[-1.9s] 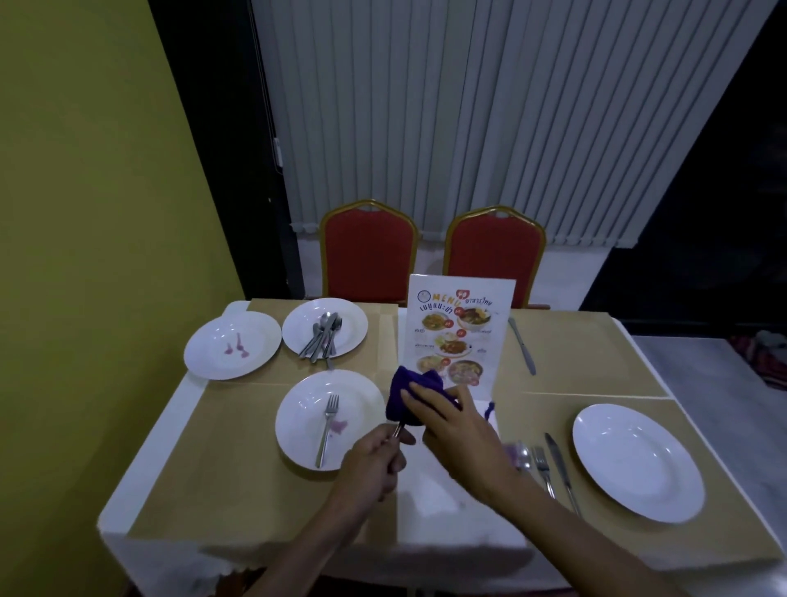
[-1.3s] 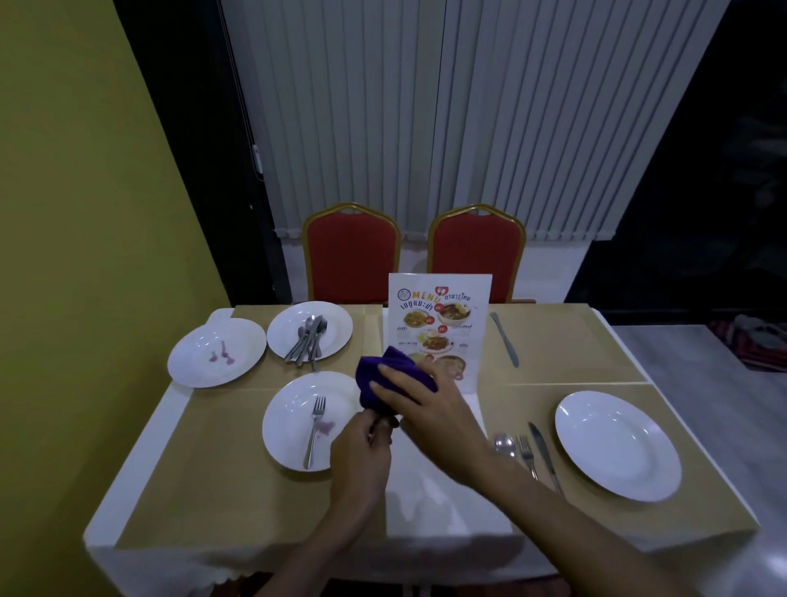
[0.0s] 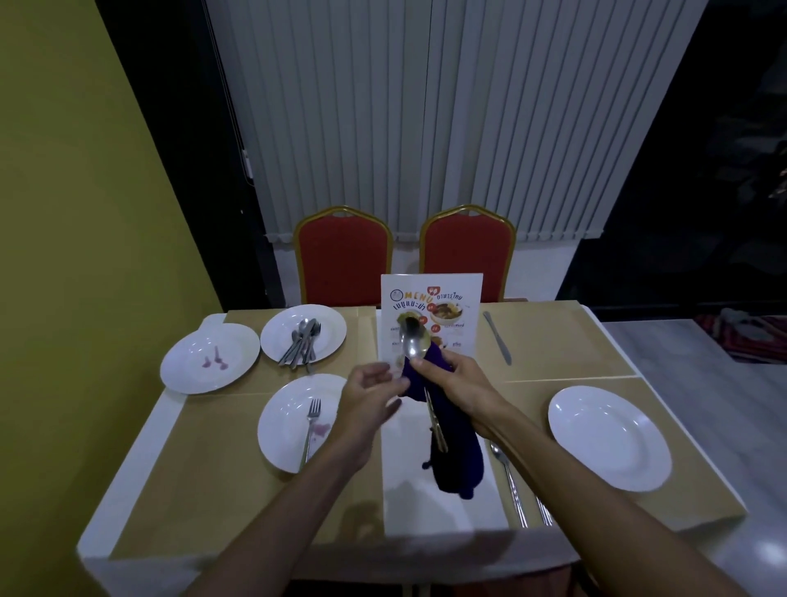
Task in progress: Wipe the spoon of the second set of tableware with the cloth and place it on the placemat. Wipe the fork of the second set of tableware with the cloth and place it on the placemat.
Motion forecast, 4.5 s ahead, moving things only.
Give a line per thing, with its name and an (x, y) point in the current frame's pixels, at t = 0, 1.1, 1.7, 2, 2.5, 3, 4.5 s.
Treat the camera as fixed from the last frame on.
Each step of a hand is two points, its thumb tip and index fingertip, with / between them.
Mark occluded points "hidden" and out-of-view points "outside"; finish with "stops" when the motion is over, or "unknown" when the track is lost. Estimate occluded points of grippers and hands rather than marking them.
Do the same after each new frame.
purple cloth: (453, 431) (576, 418) (574, 344) (551, 346) (542, 343) (547, 337) (371, 394)
metal spoon: (423, 379) (518, 306) (484, 370) (481, 361) (458, 335) (470, 331) hidden
metal fork: (309, 431) (309, 431) (309, 431) (309, 431) (309, 431) (309, 431) (349, 419)
left hand: (407, 379)/(397, 369) (520, 305)/(529, 312) (495, 362)/(494, 360) (500, 366)/(490, 346) (477, 348)/(463, 319) (486, 340)/(480, 310) (345, 415)/(360, 424)
right hand: (411, 359)/(409, 365) (553, 378)/(559, 382) (560, 317)/(564, 320) (536, 320)/(541, 323) (528, 316)/(531, 316) (535, 314)/(539, 310) (386, 415)/(359, 378)

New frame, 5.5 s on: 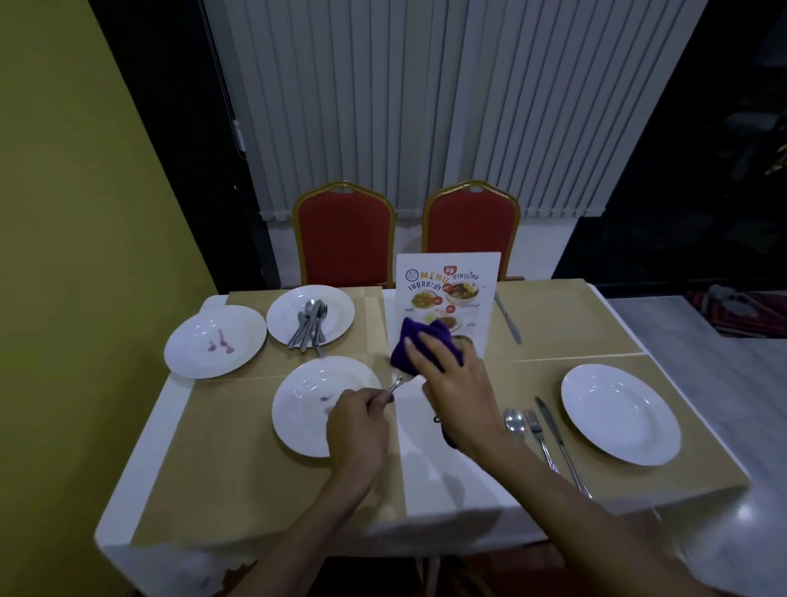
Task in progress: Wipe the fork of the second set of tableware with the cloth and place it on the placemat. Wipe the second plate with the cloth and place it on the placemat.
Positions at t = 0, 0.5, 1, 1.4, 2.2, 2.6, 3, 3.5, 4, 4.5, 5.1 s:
purple cloth: (424, 348) (436, 377) (451, 407) (459, 411) (603, 332) (585, 312) (564, 308) (552, 304) (559, 299) (538, 317) (392, 371)
metal fork: (395, 386) (393, 374) (425, 374) (419, 342) (550, 321) (522, 334) (509, 334) (489, 311) (499, 307) (497, 320) (497, 320)
left hand: (377, 389)/(387, 389) (385, 379)/(397, 380) (403, 371)/(410, 378) (406, 313)/(405, 317) (550, 315)/(558, 324) (534, 336)/(530, 326) (514, 340)/(512, 339) (496, 327)/(488, 298) (510, 331)/(499, 295) (496, 348)/(481, 334) (310, 446)/(304, 449)
right hand: (436, 383)/(417, 340) (441, 324)/(426, 328) (419, 358)/(435, 343) (427, 375)/(447, 349) (604, 346)/(612, 324) (584, 322)/(589, 303) (561, 314)/(568, 299) (548, 310)/(555, 295) (556, 306)/(562, 290) (537, 329)/(544, 310) (389, 379)/(399, 365)

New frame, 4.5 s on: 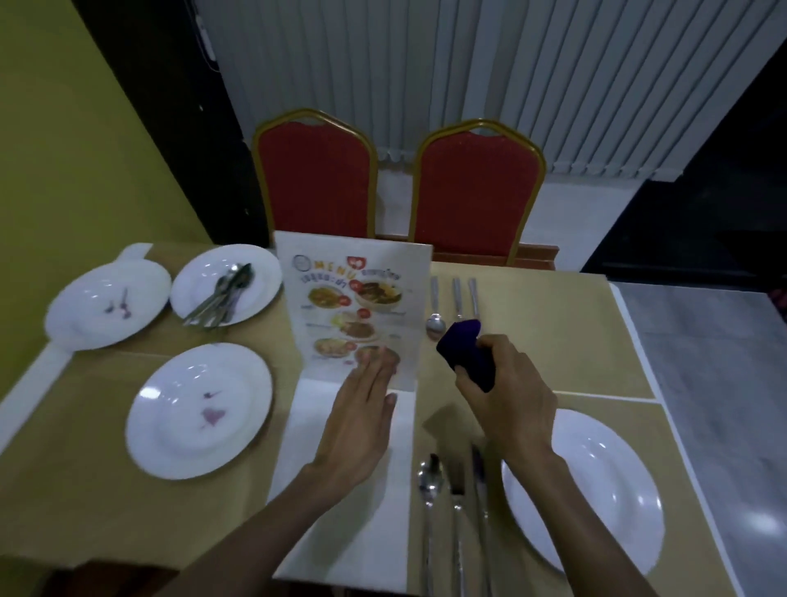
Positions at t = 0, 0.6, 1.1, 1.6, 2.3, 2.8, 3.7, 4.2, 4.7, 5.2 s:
purple cloth: (466, 353) (196, 417) (135, 403) (88, 443) (33, 424) (84, 523) (95, 455) (356, 451) (602, 409) (619, 355)
white plate: (199, 410) (210, 406) (116, 425) (107, 429) (106, 509) (111, 430) (177, 465) (288, 491) (510, 380) (544, 321)
left hand: (391, 390)/(389, 359) (161, 458)/(169, 453) (47, 503)/(68, 464) (9, 508)/(42, 466) outside/(5, 527) (10, 477)/(59, 438) (30, 434)/(135, 438) (186, 425)/(239, 429) (466, 385)/(464, 374) (522, 340)/(505, 328)
right hand: (459, 372)/(480, 343) (186, 431)/(210, 409) (105, 451)/(156, 406) (89, 497)/(79, 425) (65, 469)/outside (87, 570)/(79, 532) (61, 512)/(101, 435) (332, 557)/(344, 490) (612, 397)/(605, 368) (632, 344)/(631, 324)

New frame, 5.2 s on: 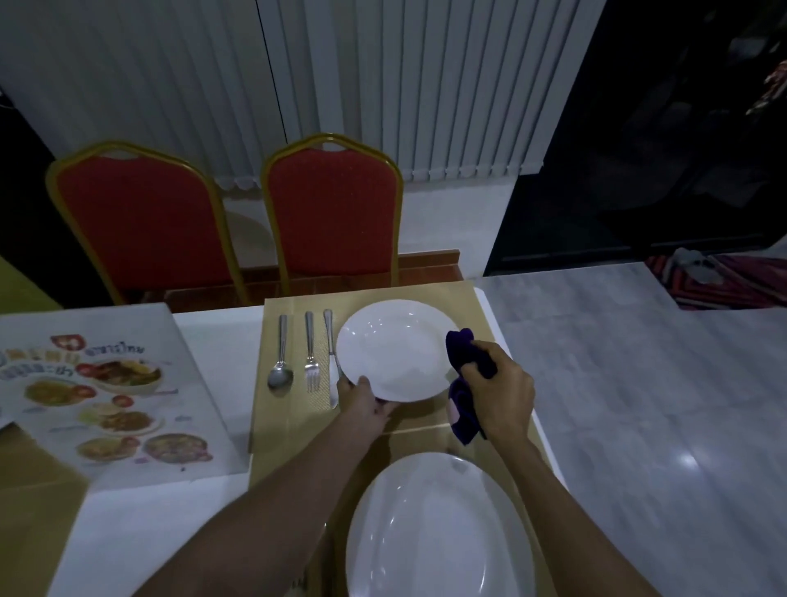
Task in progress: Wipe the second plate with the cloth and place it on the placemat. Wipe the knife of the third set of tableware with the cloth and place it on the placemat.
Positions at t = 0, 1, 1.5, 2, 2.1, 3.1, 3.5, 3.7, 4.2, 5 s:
purple cloth: (465, 379) (181, 463) outside outside outside outside outside outside outside hidden
left hand: (372, 378)/(359, 365) (49, 487)/(73, 450) outside outside outside outside outside outside unknown
right hand: (475, 364)/(472, 341) (196, 474)/(190, 436) outside outside outside outside outside outside outside unknown

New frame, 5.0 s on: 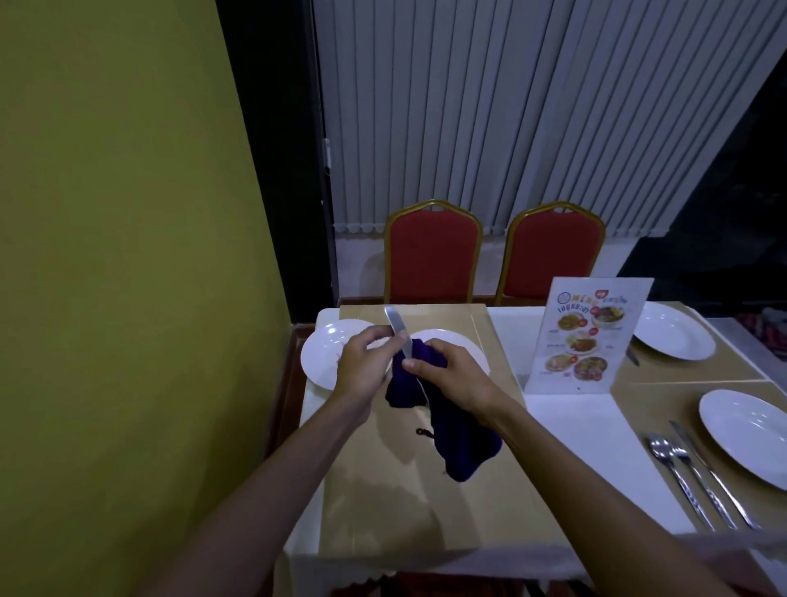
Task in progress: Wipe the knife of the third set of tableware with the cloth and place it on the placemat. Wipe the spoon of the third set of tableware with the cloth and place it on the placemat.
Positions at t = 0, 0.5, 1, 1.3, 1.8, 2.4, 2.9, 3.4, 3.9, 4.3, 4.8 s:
purple cloth: (448, 416) (454, 445) (469, 448) (464, 458) (461, 465) (490, 427) (492, 420) (496, 423) (453, 408) (490, 407) (436, 386)
metal table knife: (408, 353) (417, 362) (390, 457) (389, 473) (393, 483) (396, 501) stops
metal spoon: hidden hidden hidden hidden hidden hidden hidden (438, 383) (436, 414) (439, 407) (418, 418)
left hand: (401, 332)/(402, 330) (421, 348)/(425, 350) (395, 458)/(390, 457) (395, 478)/(377, 452) (400, 547)/(392, 479) (438, 379)/(429, 371) (440, 376)/(427, 361) (442, 393)/(443, 392) (431, 417)/(447, 424) (428, 426)/(448, 429) (414, 411)/(423, 420)
right hand: (401, 358)/(409, 362) (416, 393)/(423, 398) (446, 409)/(453, 407) (442, 420)/(444, 415) (440, 428)/(447, 426) (484, 400)/(482, 392) (483, 393)/(483, 385) (487, 393)/(489, 386) (466, 422)/(446, 386) (500, 376)/(483, 350) (464, 405)/(436, 371)

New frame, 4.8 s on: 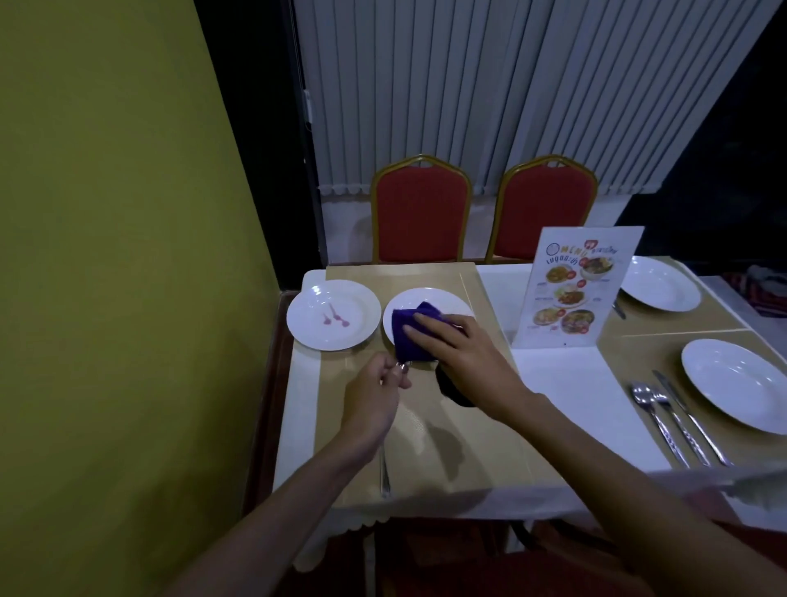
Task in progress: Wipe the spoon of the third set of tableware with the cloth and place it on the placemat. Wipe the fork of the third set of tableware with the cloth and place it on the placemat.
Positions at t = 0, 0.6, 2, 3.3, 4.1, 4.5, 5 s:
purple cloth: (421, 336) (443, 371) (418, 409) (423, 420) (487, 383) (436, 322) (425, 334)
metal spoon: (402, 367) (393, 364) (384, 350) (329, 443) (331, 435) stops
metal fork: (410, 334) (410, 334) (410, 334) (410, 334) (411, 343) (432, 349) (418, 363)
left hand: (397, 360)/(407, 369) (385, 372)/(390, 386) (385, 334)/(383, 338) (341, 473)/(330, 434) (417, 358)/(407, 354) (428, 348)/(444, 358) (411, 361)/(428, 382)
right hand: (449, 355)/(420, 321) (442, 327)/(411, 306) (386, 378)/(404, 357) (401, 392)/(417, 375) (479, 354)/(489, 343) (444, 340)/(436, 315) (432, 347)/(415, 324)

